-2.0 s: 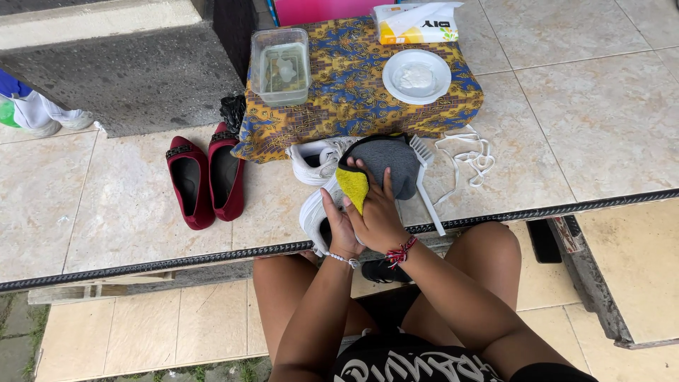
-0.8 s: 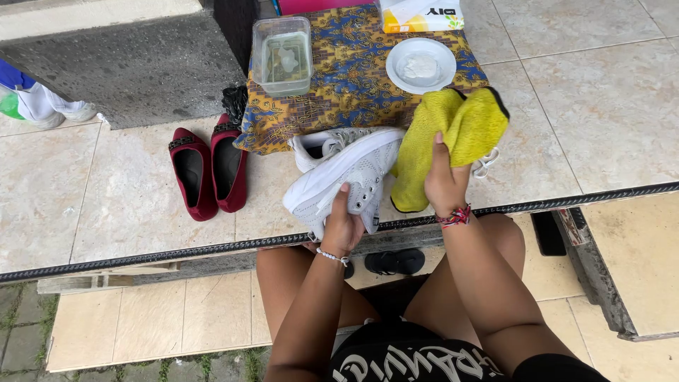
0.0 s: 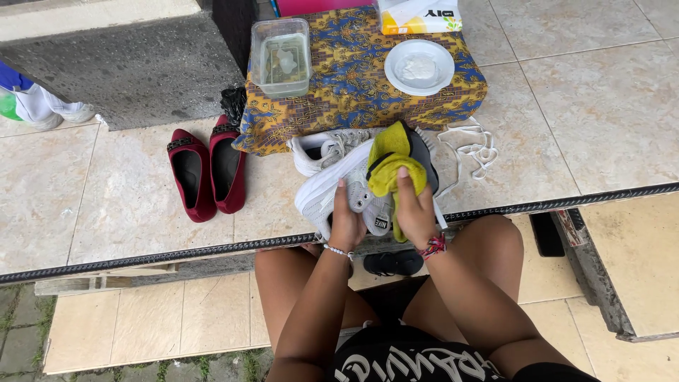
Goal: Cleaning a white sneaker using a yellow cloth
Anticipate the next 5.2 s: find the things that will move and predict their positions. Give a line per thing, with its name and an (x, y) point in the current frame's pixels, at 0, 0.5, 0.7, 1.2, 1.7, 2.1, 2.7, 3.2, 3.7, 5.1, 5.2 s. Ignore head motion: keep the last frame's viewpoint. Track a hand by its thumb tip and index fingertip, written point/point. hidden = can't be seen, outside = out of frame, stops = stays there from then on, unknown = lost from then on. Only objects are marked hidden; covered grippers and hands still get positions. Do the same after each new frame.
white unlaced sneaker: (342, 183) (337, 183) (333, 186) (345, 184) (354, 176) (346, 180) (349, 181) (354, 171) (345, 177) (352, 191) (353, 186)
yellow and grey cloth: (399, 172) (382, 172) (379, 168) (403, 164) (368, 204) (372, 187) (404, 192) (360, 193) (399, 188) (406, 194) (409, 191)
left hand: (340, 180)/(365, 179) (368, 196)/(360, 189) (359, 211)/(355, 197) (367, 185)/(361, 199) (363, 188)/(352, 186) (354, 188)/(352, 185) (357, 192)/(355, 191) (358, 213)/(354, 197) (355, 186)/(359, 188) (321, 211)/(304, 191) (326, 215)/(299, 185)
right hand: (402, 175)/(391, 175) (363, 199)/(357, 198) (375, 190)/(346, 182) (403, 178)/(381, 155) (362, 221)/(335, 196) (381, 193)/(369, 174) (401, 171)/(407, 163) (357, 202)/(334, 176) (403, 165)/(398, 152) (406, 163)/(410, 156) (412, 160)/(414, 152)

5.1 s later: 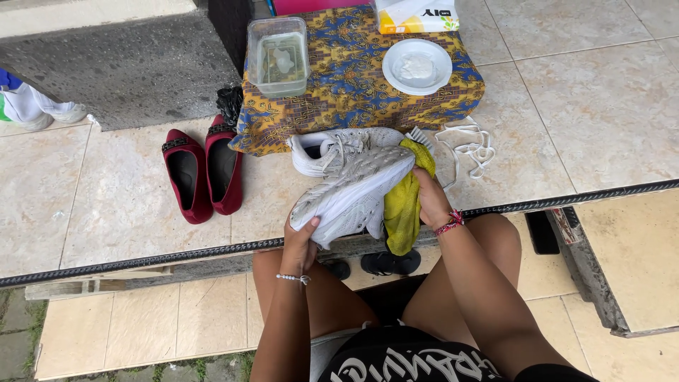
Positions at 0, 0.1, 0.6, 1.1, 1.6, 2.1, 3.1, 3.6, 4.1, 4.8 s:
white unlaced sneaker: (352, 194) (353, 190) (364, 178) (359, 174) (352, 183) (361, 190) (366, 182) (346, 192) (362, 167) (368, 169)
yellow and grey cloth: (406, 196) (409, 193) (419, 158) (387, 181) (378, 185) (387, 181) (430, 147) (387, 165) (356, 193) (443, 129)
left hand: (322, 215)/(304, 194) (327, 220)/(298, 189) (362, 215)/(329, 192) (367, 213)/(337, 188) (365, 219)/(329, 191) (369, 224)/(339, 194) (364, 222)/(331, 189) (354, 218)/(323, 186) (343, 217)/(319, 190) (360, 210)/(331, 178)
right hand: (407, 166)/(410, 158) (413, 163)/(414, 154) (424, 150)/(421, 150) (372, 193)/(362, 199) (366, 201)/(363, 187) (380, 178)/(378, 161) (440, 119)/(432, 125) (365, 180)/(365, 167) (346, 201)/(339, 196) (430, 121)/(439, 111)

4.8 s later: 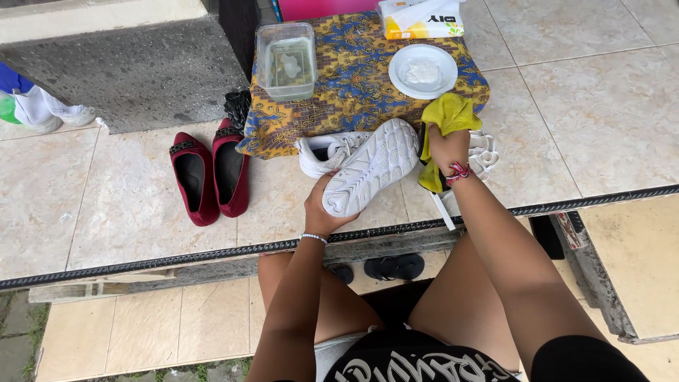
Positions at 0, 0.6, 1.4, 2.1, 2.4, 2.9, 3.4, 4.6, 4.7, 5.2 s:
white unlaced sneaker: (370, 168) (348, 174) (362, 174) (371, 160) (368, 165) (362, 166) (372, 156) (374, 158) (374, 160) (362, 171)
yellow and grey cloth: (445, 129) (382, 166) (403, 156) (353, 191) (443, 142) (407, 143) (350, 195) (367, 184) (364, 189) (401, 138)
right hand: (432, 122)/(440, 112) (351, 186)/(350, 169) (418, 148)/(409, 125) (346, 204)/(338, 197) (462, 121)/(462, 127) (384, 145)/(391, 139) (327, 209)/(322, 201) (345, 190)/(344, 182) (350, 189)/(347, 184) (383, 144)/(392, 134)

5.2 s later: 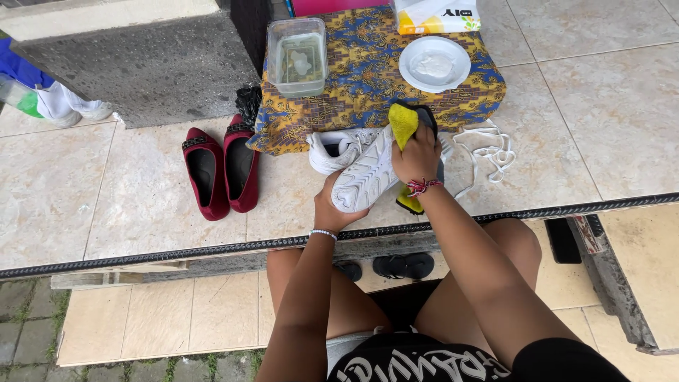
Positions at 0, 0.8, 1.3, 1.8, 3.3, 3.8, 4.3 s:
white unlaced sneaker: (371, 171) (386, 160) (373, 171) (384, 158) (386, 151) (367, 163) (362, 165)
yellow and grey cloth: (412, 138) (372, 190) (413, 145) (372, 197) (368, 198) (422, 158) (416, 155)
right hand: (393, 144)/(402, 133) (367, 191)/(358, 191) (397, 149)/(403, 138) (337, 218)/(339, 211) (395, 162)/(380, 160) (403, 133)/(407, 140) (388, 156)/(393, 155)

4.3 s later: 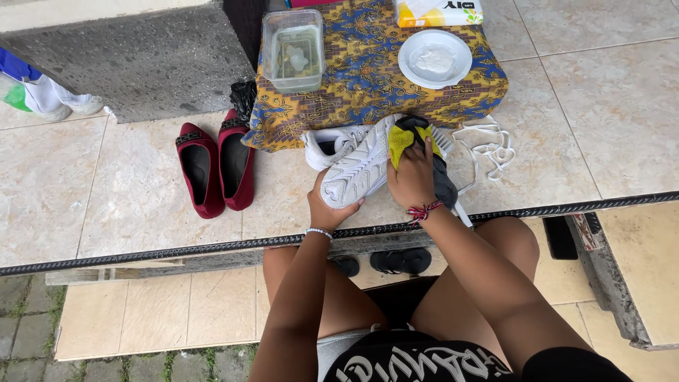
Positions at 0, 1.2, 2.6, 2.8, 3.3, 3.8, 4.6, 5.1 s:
white unlaced sneaker: (364, 164) (366, 158) (353, 155) (347, 142) (353, 151) (364, 150) (379, 141) (364, 155)
yellow and grey cloth: (419, 154) (428, 127) (415, 129) (390, 155) (392, 173) (425, 150) (388, 175) (375, 198)
left hand: (362, 199)/(336, 167) (338, 162)/(336, 173) (308, 177)/(347, 179) (309, 181)/(343, 180) (316, 199)/(332, 196) (365, 213)/(358, 187) (348, 187)/(341, 206) (327, 188)/(330, 203)
right hand: (390, 155)/(395, 154) (405, 123)/(409, 109) (385, 122)/(384, 118) (346, 169)/(344, 158) (416, 150)/(401, 148) (471, 115)/(452, 109) (356, 205)/(356, 182) (392, 206)/(381, 205)

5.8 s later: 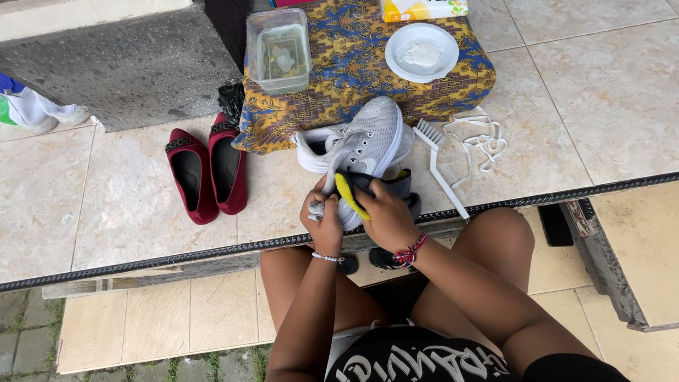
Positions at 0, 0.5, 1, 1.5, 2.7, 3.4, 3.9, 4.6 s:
white unlaced sneaker: (366, 154) (371, 156) (363, 171) (354, 157) (363, 175) (365, 140) (368, 167) (357, 155)
yellow and grey cloth: (368, 190) (379, 196) (411, 148) (386, 191) (388, 135) (374, 170) (406, 119) (376, 157)
left hand: (332, 198)/(325, 212) (336, 192)/(330, 207) (341, 205)/(342, 205) (334, 189)/(335, 187) (352, 194)/(349, 212) (339, 194)/(340, 218) stops
right hand: (365, 208)/(349, 188) (375, 206)/(361, 163) (413, 140)/(412, 141) (357, 217)/(367, 195) (347, 135)/(365, 155) (337, 194)/(353, 194) (382, 108)/(385, 128) (352, 176)/(364, 179)

